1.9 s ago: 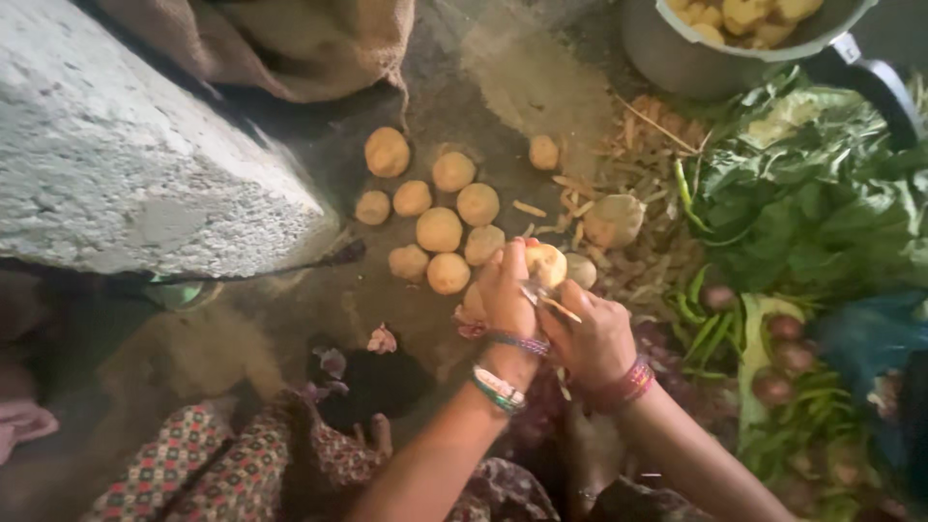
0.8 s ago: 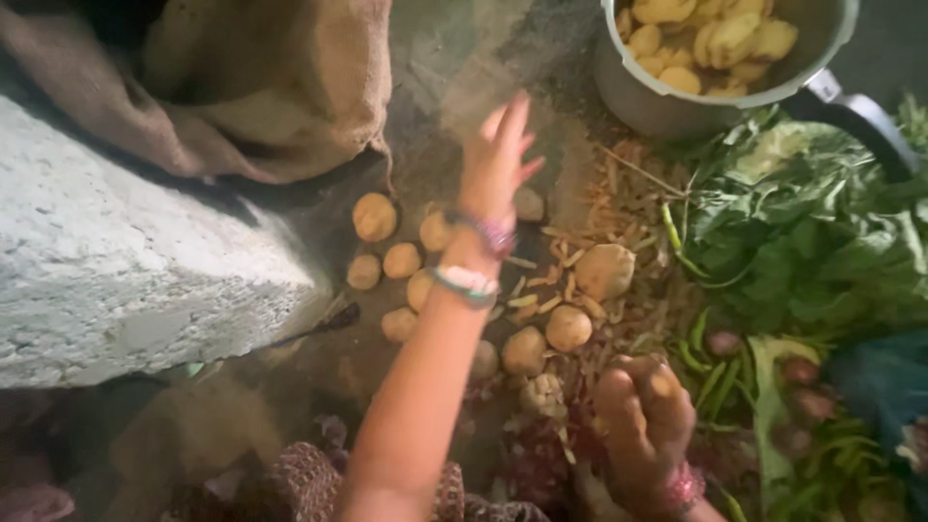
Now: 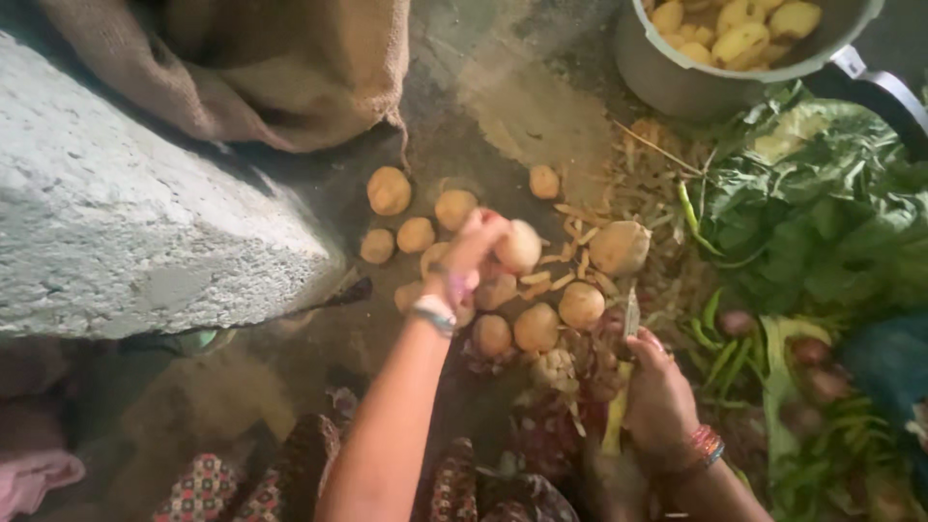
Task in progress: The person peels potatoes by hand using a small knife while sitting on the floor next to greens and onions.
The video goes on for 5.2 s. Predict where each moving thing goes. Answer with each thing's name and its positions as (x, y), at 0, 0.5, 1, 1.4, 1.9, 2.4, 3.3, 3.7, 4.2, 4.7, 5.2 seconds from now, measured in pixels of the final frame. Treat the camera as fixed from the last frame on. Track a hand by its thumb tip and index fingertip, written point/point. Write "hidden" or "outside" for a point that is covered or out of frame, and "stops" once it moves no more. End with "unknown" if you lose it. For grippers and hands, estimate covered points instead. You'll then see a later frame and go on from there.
peeler knife with yellow-green handle: (625, 362) (607, 344) (611, 332) (631, 326) (564, 361) (569, 355) (600, 321) (602, 289) (597, 291) (590, 291) (582, 301)
round potato: (516, 246) (568, 336) (581, 345) (588, 314) (569, 317) (575, 313) (565, 316) (573, 306) (565, 306) (559, 313) (552, 322)
left hand: (508, 219)/(513, 204) (575, 296)/(582, 297) (589, 307)/(595, 311) (570, 290)/(591, 295) (557, 283)/(576, 294) (554, 282)/(576, 299) (557, 284)/(571, 294) (549, 288)/(559, 276) (560, 299)/(557, 276) (537, 283)/(563, 284) (531, 289)/(555, 297)
right hand: (636, 342)/(620, 335) (579, 378)/(601, 358) (570, 390)/(610, 348) (591, 354)/(616, 347) (563, 369)/(583, 356) (573, 356)/(591, 352) (559, 354)/(591, 307) (568, 338)/(599, 302) (558, 345)/(597, 321) (552, 352)/(583, 323) (539, 362)/(570, 315)

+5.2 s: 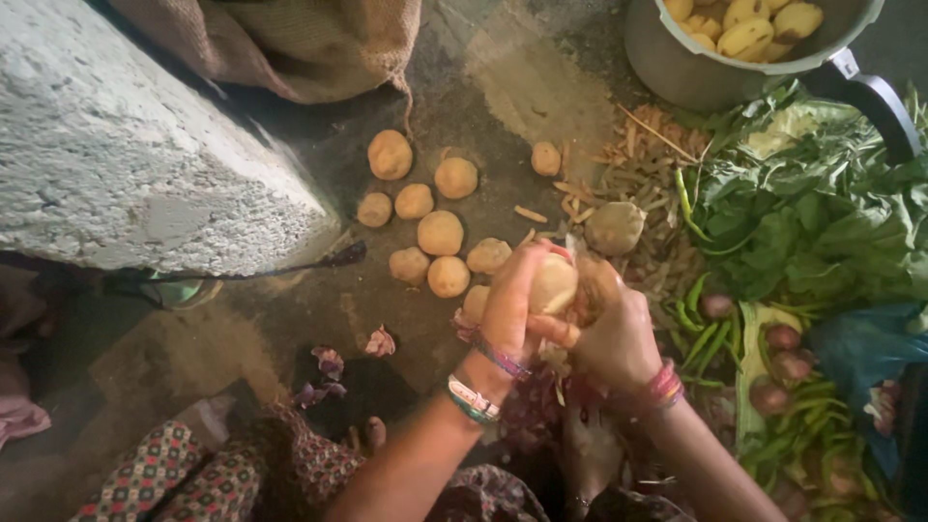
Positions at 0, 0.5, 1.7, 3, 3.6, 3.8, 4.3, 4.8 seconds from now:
peeler knife with yellow-green handle: (581, 261) (578, 263) (554, 314) (601, 303) (608, 286) (605, 276) (583, 301) (567, 306)
round potato: (550, 283) (551, 278) (558, 279) (570, 270) (567, 269) (567, 270) (557, 278) (547, 281)
left hand: (531, 248)/(554, 258) (530, 245)/(556, 253) (537, 251)/(552, 251) (555, 250)/(556, 249) (539, 245)/(544, 241) (553, 245)/(568, 239) (530, 244)/(549, 248) (528, 253)/(548, 253)
right hand: (534, 320)/(569, 275) (538, 310)/(574, 289) (548, 325)/(567, 310) (569, 305)/(584, 295) (579, 297)/(589, 296) (570, 307)/(596, 297) (559, 313)/(576, 294) (550, 320)/(575, 304)

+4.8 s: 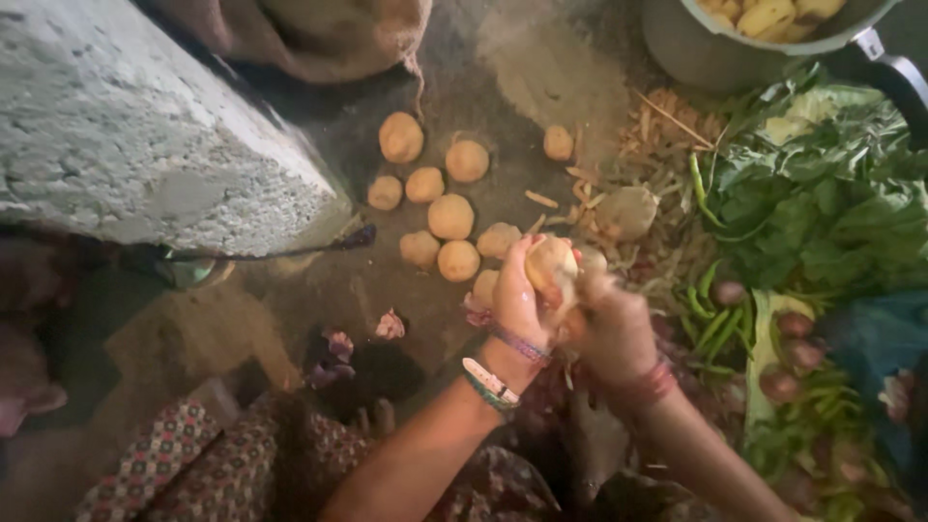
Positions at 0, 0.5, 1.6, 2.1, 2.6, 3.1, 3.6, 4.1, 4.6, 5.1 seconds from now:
peeler knife with yellow-green handle: (571, 293) (591, 269) (583, 269) (601, 284) (573, 323) (597, 288) (598, 264) (614, 247) (600, 257) (591, 252)
round potato: (551, 267) (554, 268) (554, 269) outside hidden hidden hidden hidden hidden hidden
round potato: (467, 160) (467, 160) (467, 160) (467, 160) (467, 160) (520, 186) (565, 263) (585, 267) (575, 270) (567, 271)
left hand: (531, 239)/(552, 239) (530, 233)/(555, 241) (542, 234)/(560, 246) outside (472, 139)/(454, 120) (502, 164)/(524, 156) (553, 224)/(573, 237) (573, 226)/(591, 235) (554, 222)/(571, 211) (547, 229)/(568, 221)
right hand: (553, 306)/(579, 290) (551, 309)/(585, 288) (547, 301)/(577, 297) (596, 267)/(597, 276) (579, 274)/(569, 295) (596, 254)/(587, 279) (557, 296)/(597, 274) (567, 301)/(601, 269) (567, 302)/(599, 273) (553, 311)/(595, 266)

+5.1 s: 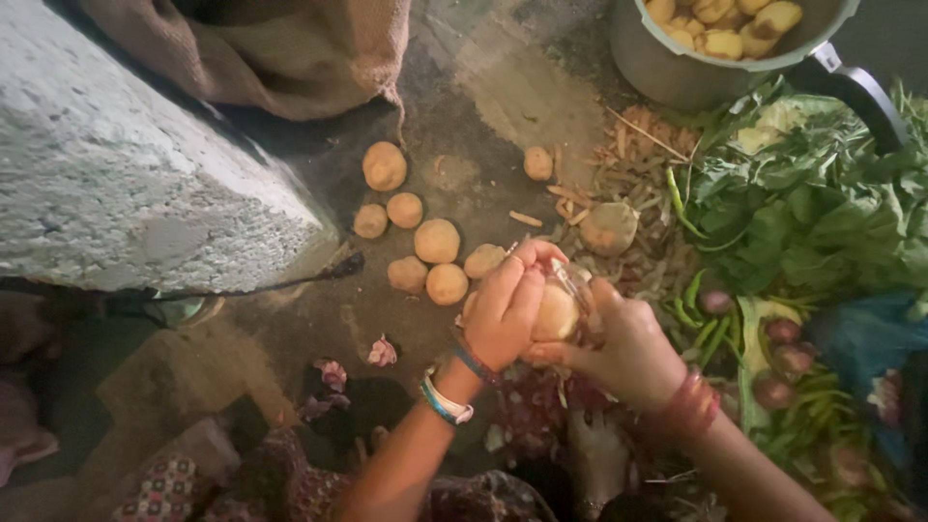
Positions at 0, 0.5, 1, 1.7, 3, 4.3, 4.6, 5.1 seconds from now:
peeler knife with yellow-green handle: (574, 290) (589, 289) (556, 321) (579, 290) (580, 312) (595, 264) (567, 303) (590, 298)
round potato: (551, 312) (552, 287) (561, 284) (548, 294) (564, 289) (573, 288) (574, 266) (564, 283)
left hand: (529, 270)/(550, 260) (535, 251)/(573, 253) (535, 258)/(550, 253) (526, 257)/(545, 254) (542, 260)/(556, 247) (567, 273)/(581, 232) (558, 257)/(573, 228) (560, 269)/(576, 240)
right hand: (540, 351)/(579, 302) (563, 322)/(594, 304) (548, 327)/(581, 281) (543, 330)/(577, 288) (551, 327)/(586, 279) (558, 322)/(592, 282) (556, 314)/(585, 296) (550, 323)/(593, 291)

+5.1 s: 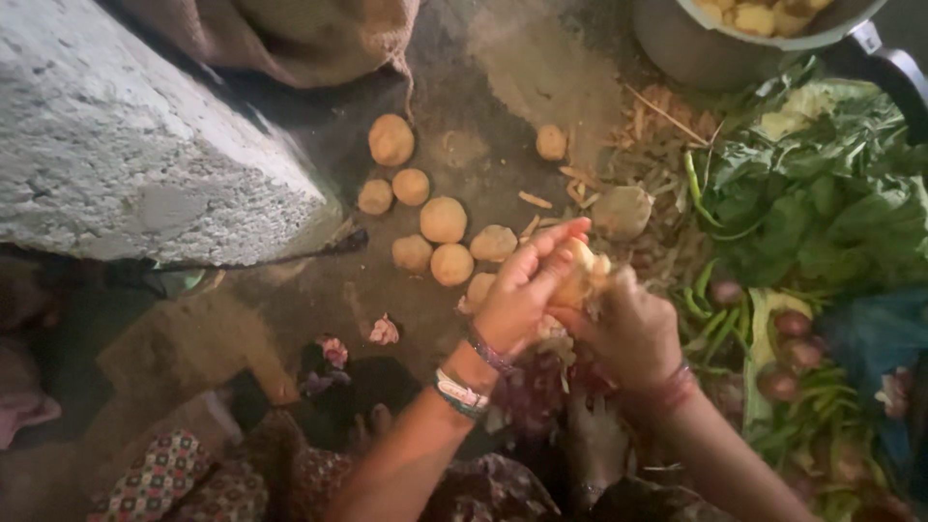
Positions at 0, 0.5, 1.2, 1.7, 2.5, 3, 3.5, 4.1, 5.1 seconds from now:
peeler knife with yellow-green handle: (597, 287) (604, 258) (611, 250) (613, 250) (562, 302) (598, 258) (595, 272) (576, 294) (577, 301)
round potato: (571, 271) (568, 269) (582, 275) (577, 263) (569, 261) (569, 270) (564, 277) (558, 278) (542, 224)
left hand: (568, 256)/(584, 227) (561, 249)/(566, 232) (582, 266)/(594, 236) (575, 254)/(579, 220) (545, 243)/(557, 223) (538, 239)/(573, 231) (542, 243)/(572, 246) (537, 243)/(570, 250) (530, 184)/(550, 194)
right hand: (556, 311)/(601, 281) (555, 307)/(603, 278) (569, 316)/(603, 263) (563, 303)/(614, 260) (559, 306)/(578, 287) (560, 313)/(593, 270) (546, 318)/(590, 275) (545, 322)/(579, 279) (563, 316)/(572, 308)

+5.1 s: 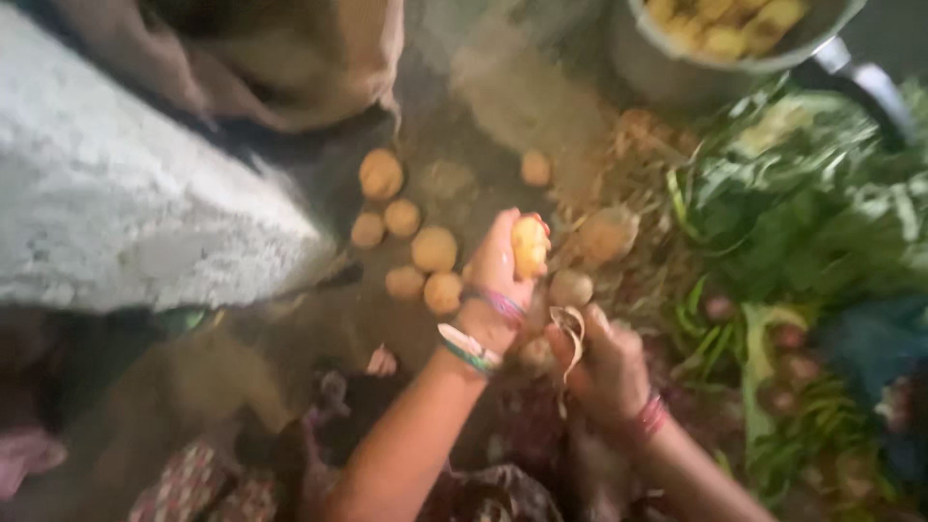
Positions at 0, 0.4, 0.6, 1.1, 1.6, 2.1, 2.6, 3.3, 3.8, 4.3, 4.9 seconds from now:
peeler knife with yellow-green handle: (566, 322) (565, 363) (555, 354) (574, 380) (582, 389) (590, 394) (598, 399) (586, 306) (574, 302) (588, 336) (578, 322)
oval brownish potato: hidden hidden (532, 329) (532, 329) (532, 329) (532, 329) (532, 319) (564, 339) (553, 332) (554, 322) (537, 323)
left hand: (516, 209)/(535, 218) outside (568, 145)/(582, 147) (524, 283)/(522, 283) (518, 293)/(504, 289) (519, 292)/(503, 284) (541, 344)/(530, 304) (563, 315)/(572, 303) (542, 292)/(560, 296) (535, 293)/(549, 287) (526, 295)/(540, 291)
right hand: (553, 337)/(561, 329) (547, 349)/(553, 343) (556, 353)/(560, 347) (561, 399)/(562, 390) (568, 401)/(566, 393) (614, 343)/(592, 356) (600, 361)/(580, 362) (548, 382)/(577, 302) (543, 370)/(583, 327) (557, 356)/(577, 332) (541, 360)/(563, 329)

